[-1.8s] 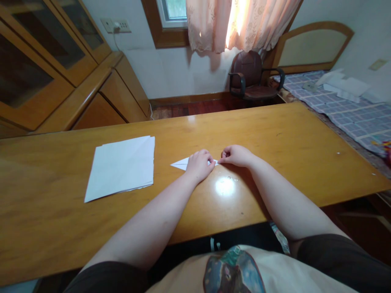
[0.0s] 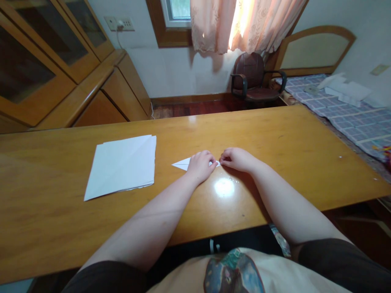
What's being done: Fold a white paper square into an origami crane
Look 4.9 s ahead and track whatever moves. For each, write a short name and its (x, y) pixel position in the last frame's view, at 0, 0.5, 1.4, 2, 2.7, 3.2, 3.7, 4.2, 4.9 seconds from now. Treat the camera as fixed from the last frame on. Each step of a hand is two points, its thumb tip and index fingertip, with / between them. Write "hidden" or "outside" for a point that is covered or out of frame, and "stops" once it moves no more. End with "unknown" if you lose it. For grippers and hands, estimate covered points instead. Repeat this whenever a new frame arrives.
left hand: (217, 163)/(215, 164) (217, 163)/(215, 164) (217, 163)/(215, 164) (216, 163)/(215, 164) (216, 163)/(215, 164) (217, 163)/(215, 165) (216, 163)/(214, 164) (215, 163)/(214, 161) (214, 176)/(216, 166)

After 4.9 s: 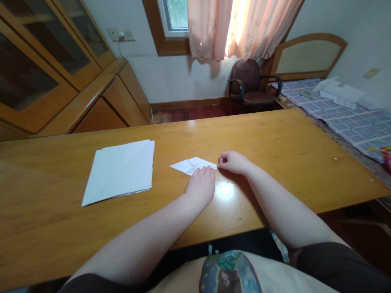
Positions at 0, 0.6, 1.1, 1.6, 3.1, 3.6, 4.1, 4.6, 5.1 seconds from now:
folded white origami paper: (194, 166) (195, 165) (196, 161) (200, 159) (206, 159) (207, 160) (206, 160) (207, 163) (208, 165)
left hand: (212, 180)/(213, 170) (213, 184)/(211, 168) (218, 185)/(212, 164) (204, 169)/(198, 154) (204, 166)/(206, 157) (205, 169)/(207, 160) (208, 165)/(202, 151) (203, 166)/(205, 166) (206, 175)/(207, 173)
right hand: (218, 166)/(221, 166) (219, 167)/(221, 166) (215, 166)/(220, 165) (221, 167)/(224, 164) (211, 165)/(209, 164) (213, 164)/(208, 163) (210, 165)/(209, 160) (211, 165)/(208, 165) (212, 171)/(209, 169)

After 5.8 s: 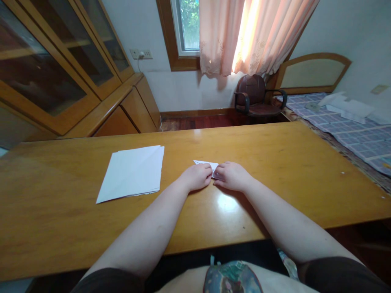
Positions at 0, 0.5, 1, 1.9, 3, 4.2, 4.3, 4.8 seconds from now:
left hand: (211, 176)/(210, 179) (209, 179)/(212, 178) (210, 174)/(210, 176) (212, 162)/(211, 160) (220, 188)/(217, 171) (210, 169)/(212, 169) (210, 169)/(212, 169) (227, 191)/(219, 171)
right hand: (215, 183)/(217, 176) (216, 178)/(218, 176) (214, 180)/(218, 175) (216, 164)/(217, 168) (220, 173)/(217, 167) (218, 166)/(220, 169) stops

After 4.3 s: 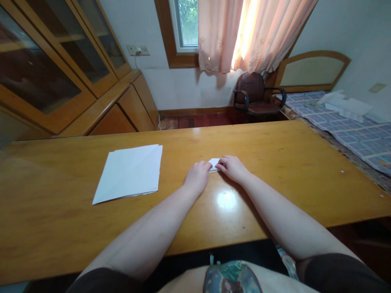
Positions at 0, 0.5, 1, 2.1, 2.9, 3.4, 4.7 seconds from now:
left hand: (209, 169)/(211, 169) (227, 190)/(218, 170) (226, 190)/(213, 169) (200, 172)/(200, 173) (190, 170)/(188, 172) (200, 175)/(199, 176) (230, 193)/(219, 173)

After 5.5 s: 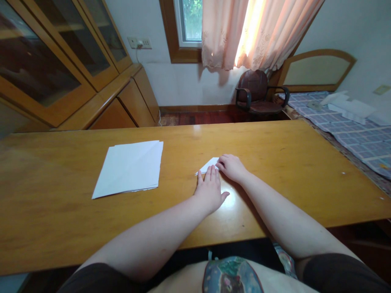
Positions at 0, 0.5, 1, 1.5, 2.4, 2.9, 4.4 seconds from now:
left hand: (229, 192)/(219, 171) (229, 191)/(219, 170) (198, 172)/(195, 175) (196, 173)/(194, 176) (202, 172)/(200, 174) (198, 173)/(196, 174) (203, 172)/(202, 167)

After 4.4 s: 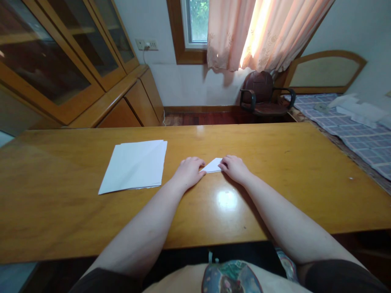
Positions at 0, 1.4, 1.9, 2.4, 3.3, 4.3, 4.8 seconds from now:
left hand: (205, 172)/(205, 167) (214, 173)/(212, 176) (213, 170)/(211, 171) (211, 169)/(212, 170) (211, 169)/(211, 169) (221, 187)/(218, 171) (221, 187)/(215, 171)
right hand: (220, 164)/(222, 166) (226, 174)/(226, 175) (222, 170)/(226, 174) (224, 171)/(227, 174) (227, 173)/(228, 172) (220, 170)/(224, 171) (220, 170)/(223, 171)

